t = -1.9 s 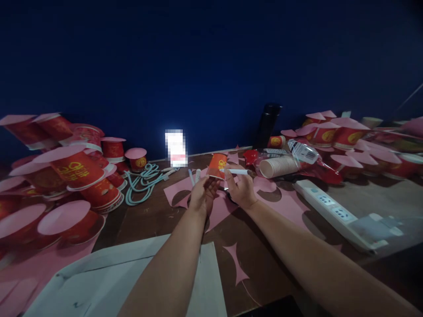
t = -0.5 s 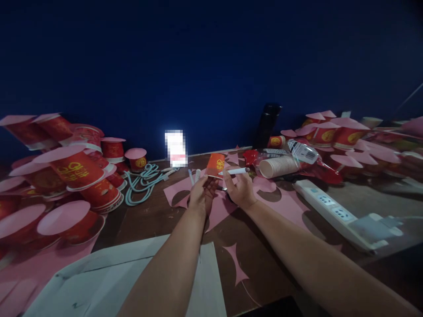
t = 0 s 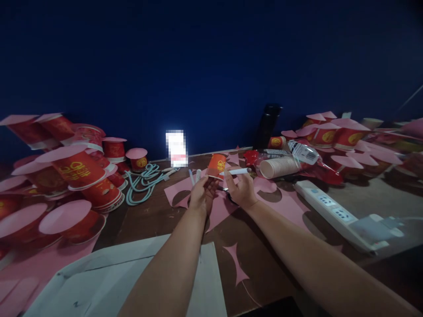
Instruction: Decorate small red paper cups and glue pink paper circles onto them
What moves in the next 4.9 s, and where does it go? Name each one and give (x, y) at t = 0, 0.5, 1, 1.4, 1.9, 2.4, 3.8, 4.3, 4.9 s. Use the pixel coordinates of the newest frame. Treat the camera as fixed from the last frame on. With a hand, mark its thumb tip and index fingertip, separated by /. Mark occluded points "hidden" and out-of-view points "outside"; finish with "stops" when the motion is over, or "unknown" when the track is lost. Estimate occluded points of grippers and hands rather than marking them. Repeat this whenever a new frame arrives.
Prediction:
small red paper cup with gold print: (216, 166) (214, 165) (223, 167) (225, 165) (216, 165) stops
left hand: (208, 175)/(207, 170) (205, 176)/(205, 172) (211, 176)/(210, 172) (222, 176)/(217, 175) (215, 175)/(211, 174) (218, 174)/(210, 170) (218, 174)/(213, 174) (218, 174)/(216, 176) (217, 174)/(206, 169)
right hand: (227, 173)/(224, 172) (232, 168)/(230, 163) (228, 167)/(230, 164) (231, 165)/(234, 162) (229, 171)/(225, 167) (226, 174)/(222, 169) (224, 175)/(220, 173) (228, 173)/(223, 171) (224, 174)/(221, 175)

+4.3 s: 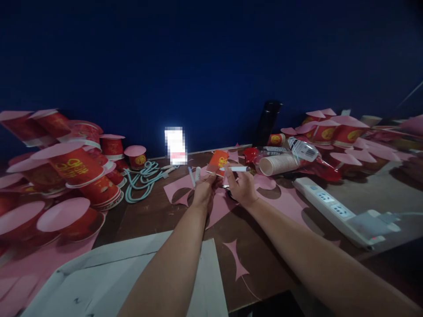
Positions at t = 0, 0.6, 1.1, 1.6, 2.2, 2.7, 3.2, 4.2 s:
left hand: (218, 171)/(215, 173) (217, 171)/(206, 166) (217, 172)/(212, 169) unknown

